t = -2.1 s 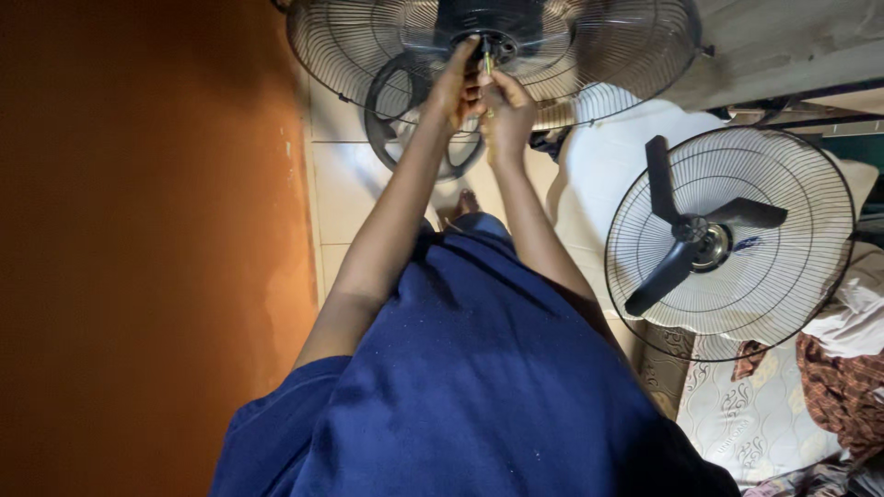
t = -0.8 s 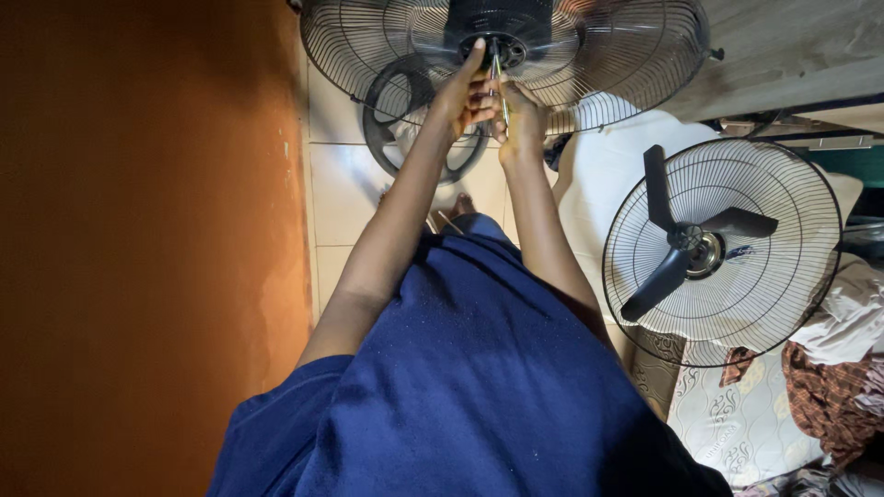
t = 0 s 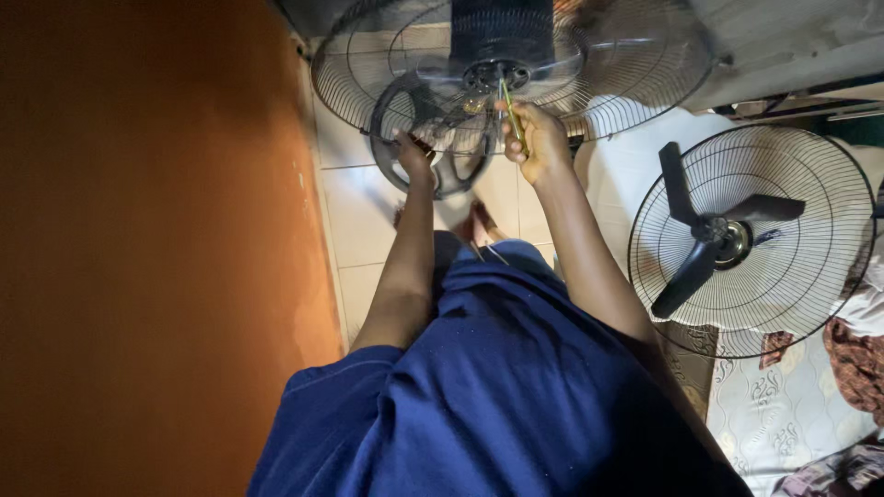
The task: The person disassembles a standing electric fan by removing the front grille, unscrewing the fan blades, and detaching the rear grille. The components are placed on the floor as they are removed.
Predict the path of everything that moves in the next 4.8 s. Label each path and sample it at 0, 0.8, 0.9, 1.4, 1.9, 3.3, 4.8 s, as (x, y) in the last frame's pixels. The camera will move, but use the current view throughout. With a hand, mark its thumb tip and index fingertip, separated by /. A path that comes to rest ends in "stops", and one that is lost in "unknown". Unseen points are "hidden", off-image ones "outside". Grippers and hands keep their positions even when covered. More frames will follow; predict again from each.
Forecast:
yellow-handled screwdriver: (512, 115) (512, 94) (512, 94) (514, 77) (524, 88) (755, 96) (864, 344)
black wire rear fan grille: (503, 69) (508, 56) (507, 56) (510, 58) (508, 70) (518, 88) (782, 246)
left hand: (392, 124)/(415, 140) (396, 144)/(420, 159) (397, 145)/(420, 158) (397, 146)/(421, 157) (395, 147)/(419, 160) (395, 160)/(414, 166) (722, 225)/(706, 238)
right hand: (519, 107)/(501, 108) (511, 80)/(506, 76) (506, 79)/(505, 71) (511, 83)/(517, 67) (515, 98)/(519, 84) (723, 93)/(733, 93) (840, 331)/(846, 324)

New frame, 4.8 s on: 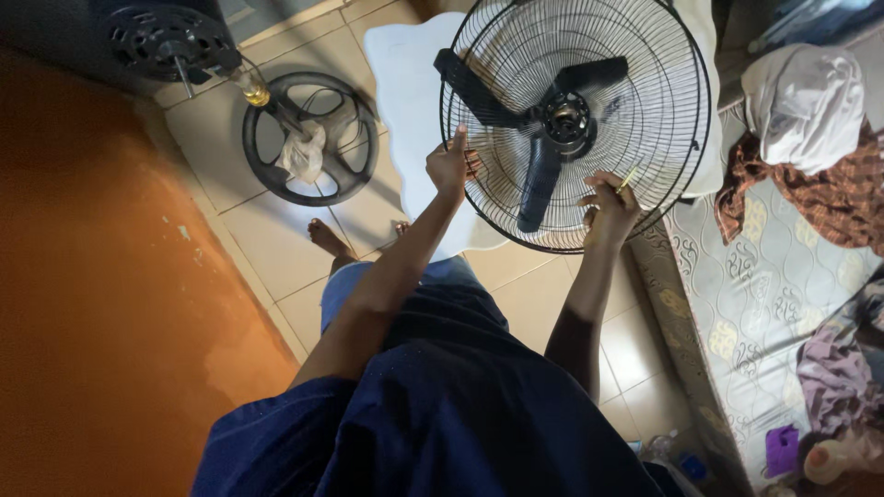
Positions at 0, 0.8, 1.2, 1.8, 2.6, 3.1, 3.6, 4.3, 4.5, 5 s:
yellow-handled screwdriver: (622, 185) (328, 191) (301, 249) (291, 187) (309, 213) (344, 255) (362, 244) (393, 214) (368, 196) (308, 85)
left hand: (462, 126)/(467, 143) (324, 219)/(338, 219) (275, 228)/(288, 216) (267, 174)/(281, 169) (301, 188)/(307, 185) (333, 218)/(344, 214) (357, 213)/(370, 209) (379, 194)/(390, 176) (351, 160)/(372, 152) (242, 90)/(266, 93)
right hand: (599, 182)/(600, 173) (317, 197)/(311, 197) (293, 235)/(298, 237) (307, 159)/(308, 158) (320, 167)/(315, 166) (426, 192)/(421, 180) (553, 182)/(556, 176) (425, 194)/(414, 181) (363, 189)/(351, 177) (282, 78)/(286, 77)

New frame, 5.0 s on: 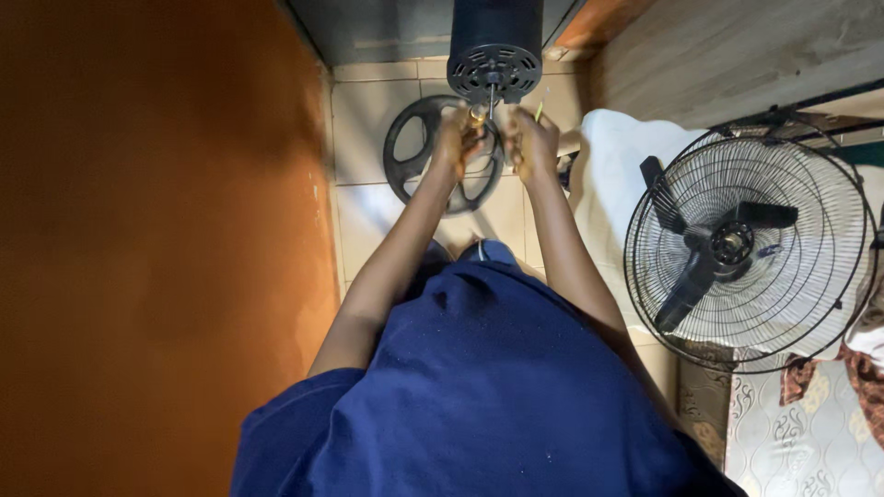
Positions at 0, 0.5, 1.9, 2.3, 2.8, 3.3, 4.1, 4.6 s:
yellow-handled screwdriver: (533, 127) (531, 134) (501, 118) (504, 123) (511, 100) (518, 116) (509, 97) (517, 111)
left hand: (462, 104)/(476, 113) (462, 66)/(449, 68) (482, 81)/(498, 101) (486, 81)/(499, 100) (497, 103)/(505, 107) (497, 100)/(506, 103) (496, 98)/(504, 103) (496, 107)/(504, 104)
right hand: (516, 112)/(516, 112) (534, 106)/(524, 103) (500, 106)/(490, 106) (503, 104)/(492, 106) (513, 90)/(504, 91) (521, 99)/(509, 105) (505, 105)/(509, 95) (517, 93)/(500, 105)

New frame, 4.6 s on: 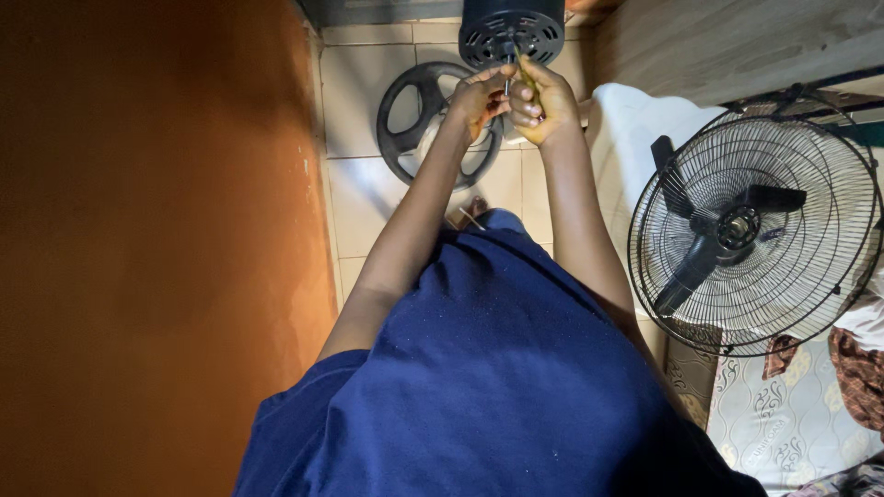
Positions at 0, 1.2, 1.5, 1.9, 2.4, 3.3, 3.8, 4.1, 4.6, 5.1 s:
yellow-handled screwdriver: (528, 80) (521, 71) (527, 90) (532, 98) (532, 102) (530, 82) (534, 88) (531, 100) (529, 83) (531, 104)
right hand: (529, 60)/(509, 73) (511, 65)/(517, 66) (526, 64)/(515, 73) (538, 78)/(518, 78) (535, 85)/(521, 84) (526, 87)/(521, 85) (527, 89)/(531, 75) (531, 87)/(520, 86) (524, 89)/(522, 88) (533, 84)/(524, 84)

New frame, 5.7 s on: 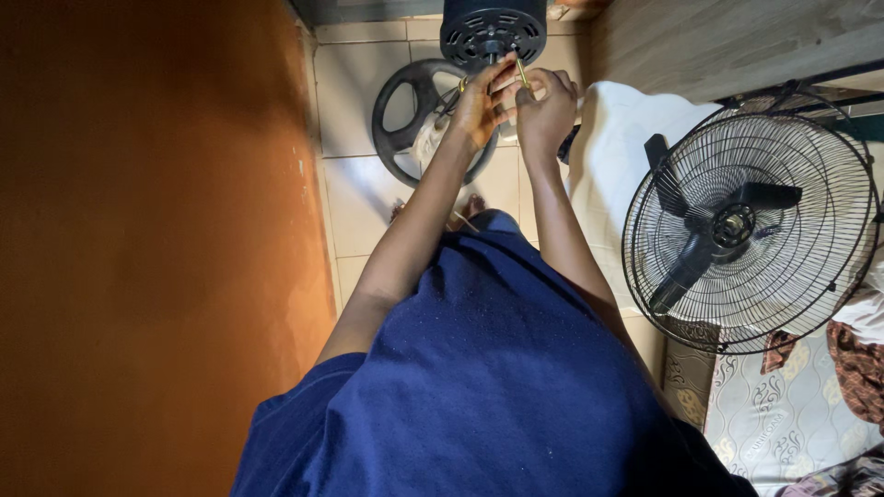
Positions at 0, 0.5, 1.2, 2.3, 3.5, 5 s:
yellow-handled screwdriver: (525, 79) (535, 77) (551, 48) hidden (517, 101) (527, 96)
left hand: (495, 65)/(513, 59) (499, 62)/(516, 60) (489, 66)/(501, 74) (534, 107)/(539, 80) (470, 43)/(511, 55) (481, 49)/(512, 52)
right hand: (524, 91)/(529, 76) (529, 85)/(533, 78) (522, 47)/(526, 46) (536, 101)/(520, 92) (525, 92)/(508, 86) (527, 88)/(522, 77)

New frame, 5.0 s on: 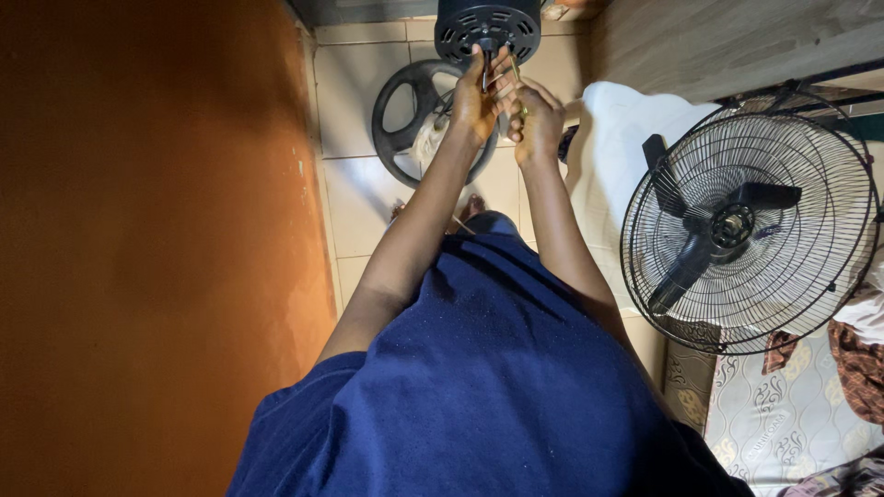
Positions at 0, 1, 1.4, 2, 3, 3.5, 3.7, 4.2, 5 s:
yellow-handled screwdriver: (521, 97) (518, 93) (520, 84) (519, 76) (518, 79) (517, 86) (526, 95) (542, 51) (539, 55)
right hand: (520, 88)/(515, 77) (523, 88)/(514, 85) (516, 94)/(523, 77) (516, 86)/(517, 81) (518, 85)/(523, 81) (514, 97)/(523, 86) (512, 96)/(524, 96) (514, 45)/(508, 54) (513, 51)/(512, 55)

